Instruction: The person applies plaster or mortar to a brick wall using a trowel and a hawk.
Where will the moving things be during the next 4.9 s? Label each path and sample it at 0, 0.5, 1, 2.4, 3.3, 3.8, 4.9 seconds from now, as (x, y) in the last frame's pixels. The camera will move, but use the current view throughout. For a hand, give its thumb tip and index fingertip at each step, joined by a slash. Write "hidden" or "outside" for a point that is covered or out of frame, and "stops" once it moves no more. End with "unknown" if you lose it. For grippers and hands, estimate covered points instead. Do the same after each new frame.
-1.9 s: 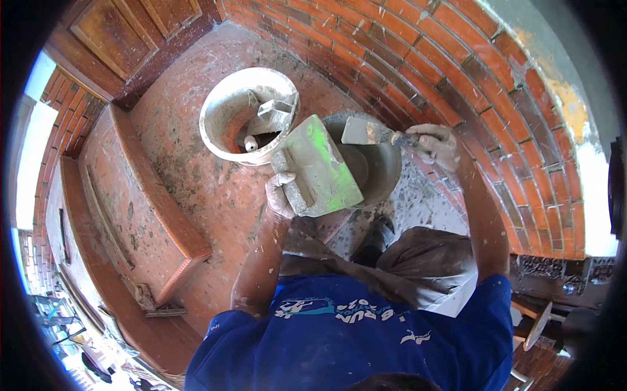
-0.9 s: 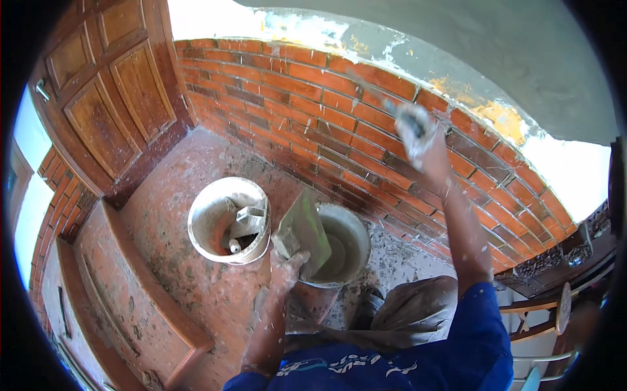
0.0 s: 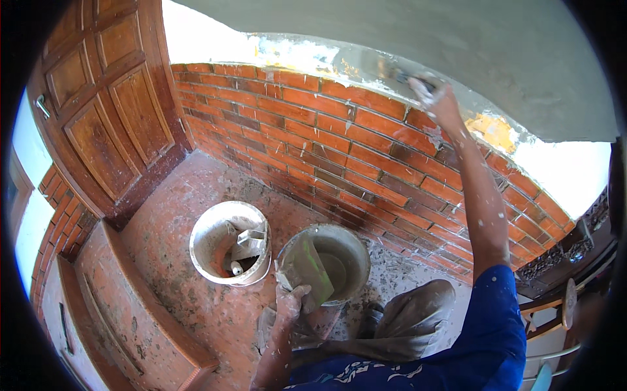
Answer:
green plastering float (hawk): (305, 272) (305, 278) (307, 278) (300, 241) (307, 265) (313, 159) (366, 96)
metal putty knife (trowel): (397, 72) (428, 86) (439, 90) (372, 188) (410, 77) (426, 171) (412, 198)
left hand: (309, 288)/(305, 271) (309, 293)/(305, 278) (309, 295)/(307, 280) (298, 272)/(292, 250) (304, 288)/(297, 263) (319, 192)/(307, 161) (351, 118)/(375, 94)
right hand: (414, 84)/(417, 79) (440, 93)/(441, 91) (449, 96)/(452, 92) (407, 200)/(404, 183) (425, 82)/(429, 83) (446, 197)/(445, 191) (431, 218)/(432, 211)

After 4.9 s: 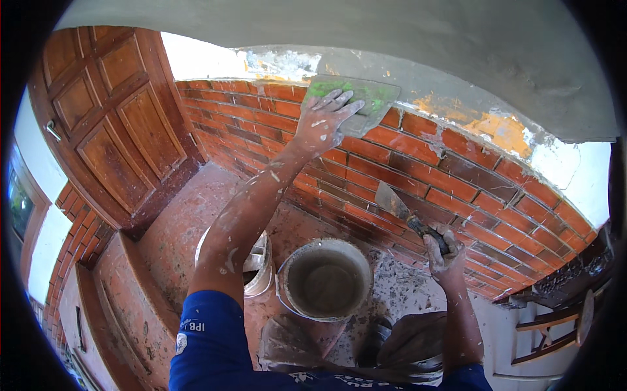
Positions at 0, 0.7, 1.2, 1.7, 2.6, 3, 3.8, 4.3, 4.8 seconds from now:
green plastering float (hawk): (351, 104) (351, 93) (319, 87) (364, 83) (398, 103) (418, 119) (262, 237) (274, 302) (296, 305)
metal putty knife (trowel): (408, 215) (404, 219) (402, 217) (401, 220) (400, 224) (403, 223) (326, 237) (338, 232) (335, 145)
left hand: (338, 129)/(359, 101) (339, 75)/(342, 73) (329, 113)/(321, 91) (350, 108)/(377, 82) (383, 124)/(412, 104) (405, 138)/(432, 116) (261, 265)/(260, 236) (265, 312)/(267, 296) (290, 318)/(292, 305)
right hand: (428, 238)/(431, 229) (423, 240)/(427, 229) (421, 240)/(425, 229) (419, 243)/(425, 231) (417, 245)/(421, 231) (421, 244)/(424, 233) (363, 261)/(355, 249) (369, 251)/(365, 242) (353, 172)/(355, 150)

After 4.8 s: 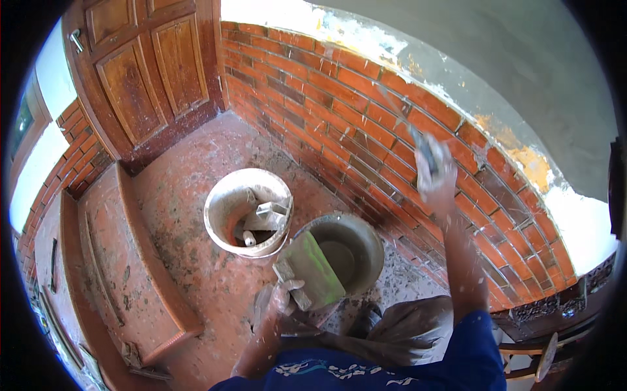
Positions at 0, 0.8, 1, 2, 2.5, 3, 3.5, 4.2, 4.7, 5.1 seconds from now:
green plastering float (hawk): (309, 272) (308, 266) (310, 267) (293, 286) (287, 283) (299, 280) (300, 271) (265, 227) (250, 221) (299, 263)
metal putty knife (trowel): (409, 125) (367, 30) (381, 34) (341, 253) (326, 273) (348, 252) (367, 256) (367, 257) (366, 240) (364, 255)
white bucket with tools: (248, 213) (248, 213) (248, 213) (248, 213) (248, 213) (248, 213) (248, 213) (247, 200) (230, 169) (228, 183)
left hand: (301, 284)/(302, 271) (299, 278)/(300, 266) (303, 279)/(303, 268) (283, 295)/(284, 282) (279, 291)/(281, 279) (285, 286)/(288, 270) (282, 279)/(291, 260) (257, 234)/(253, 223) (235, 231)/(239, 218) (297, 267)/(298, 254)
right hand: (418, 153)/(426, 135) (375, 46)/(390, 39) (390, 52)/(405, 48) (342, 253)/(342, 248) (329, 276)/(329, 266) (377, 242)/(369, 242) (396, 254)/(386, 245) (384, 262)/(376, 251) (386, 246)/(385, 240) (386, 249)/(383, 246)

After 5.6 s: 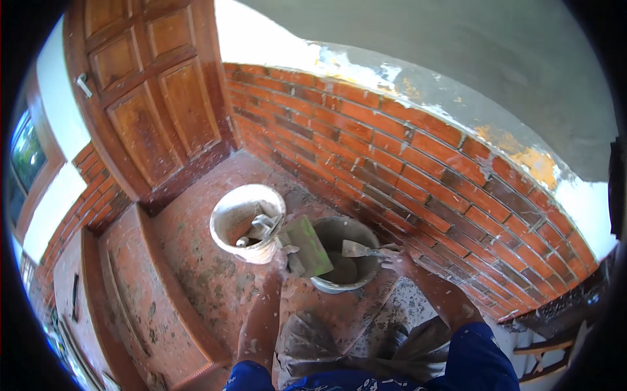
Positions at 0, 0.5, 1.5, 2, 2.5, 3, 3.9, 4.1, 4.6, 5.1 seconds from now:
green plastering float (hawk): (304, 247) (295, 278) (305, 267) (301, 276) (309, 284) (293, 285) (266, 241) (249, 266) (270, 201) (288, 201)
metal putty knife (trowel): (366, 251) (360, 234) (352, 277) (337, 257) (357, 248) (381, 221) (395, 156) (395, 157) (392, 158) (391, 170)
grey mortar bucket: (343, 254) (330, 251) stops
left hand: (297, 249)/(298, 243) (277, 282)/(281, 266) (286, 263)/(296, 253) (273, 276)/(283, 271) (293, 281)/(299, 274) (279, 284)/(280, 275) (230, 235)/(233, 222) (193, 261)/(202, 237) (239, 200)/(246, 187) (263, 196)/(270, 188)
right hand: (383, 251)/(381, 249) (383, 257)/(380, 249) (367, 277)/(362, 265) (352, 270)/(346, 257) (364, 258)/(365, 247) (383, 242)/(384, 241) (411, 170)/(409, 162) (411, 171)/(407, 165) (410, 171)/(408, 158) (406, 184)/(408, 168)

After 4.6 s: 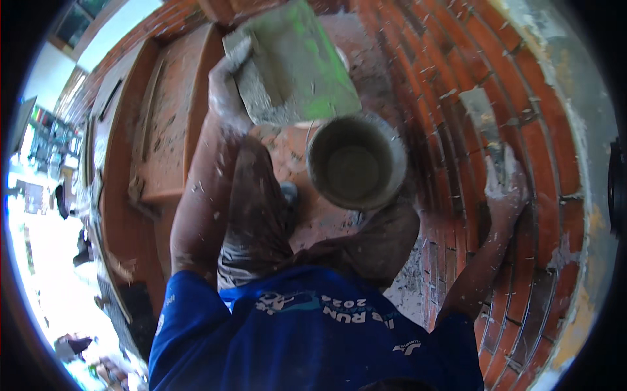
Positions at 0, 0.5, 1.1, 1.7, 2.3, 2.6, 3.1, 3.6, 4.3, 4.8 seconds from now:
green plastering float (hawk): (292, 65) (338, 81) (329, 73) (328, 74) (325, 75) (322, 74) (326, 77) (329, 77) stops
metal putty knife (trowel): (486, 127) (475, 138) (372, 175) (351, 184) (353, 187) (347, 187) (355, 174) (403, 159) (418, 203) (416, 196)
left hand: (248, 47)/(274, 37) (311, 60)/(329, 58) (312, 53)/(324, 53) (308, 56)/(318, 56) (305, 55)/(320, 53) (304, 54)/(321, 52) (311, 58)/(326, 60) (313, 58)/(323, 57) (312, 58)/(323, 58) (317, 59)/(327, 60)
right hand: (493, 160)/(502, 144) (478, 168)/(494, 154) (369, 171)/(375, 166) (350, 191)/(354, 184) (355, 192)/(356, 186) (353, 189)/(357, 183) (384, 175)/(378, 176) (402, 166)/(407, 157) (430, 222)/(428, 224) (426, 215)/(423, 214)

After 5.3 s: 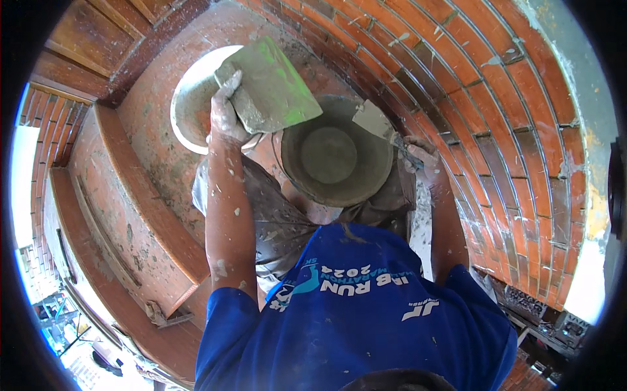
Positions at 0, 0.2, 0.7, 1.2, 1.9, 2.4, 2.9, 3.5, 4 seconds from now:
metal putty knife (trowel): (384, 130) (365, 144) (327, 145) (338, 143) (337, 163) (330, 161) (389, 101) hidden hidden
left hand: (240, 74)/(253, 66) (239, 69)/(251, 62) (231, 74)/(241, 65) (233, 71)/(243, 63) (233, 73)/(241, 64) (232, 69)/(241, 61) (240, 78)/(256, 70) (241, 76)/(256, 66) (241, 74)/(254, 64)
right hand: (412, 145)/(404, 139) (385, 147)/(386, 140) (326, 141)/(327, 133) (347, 144)/(352, 136) (345, 160)/(337, 151) (355, 146)/(345, 141) (411, 129)/(416, 107) unknown

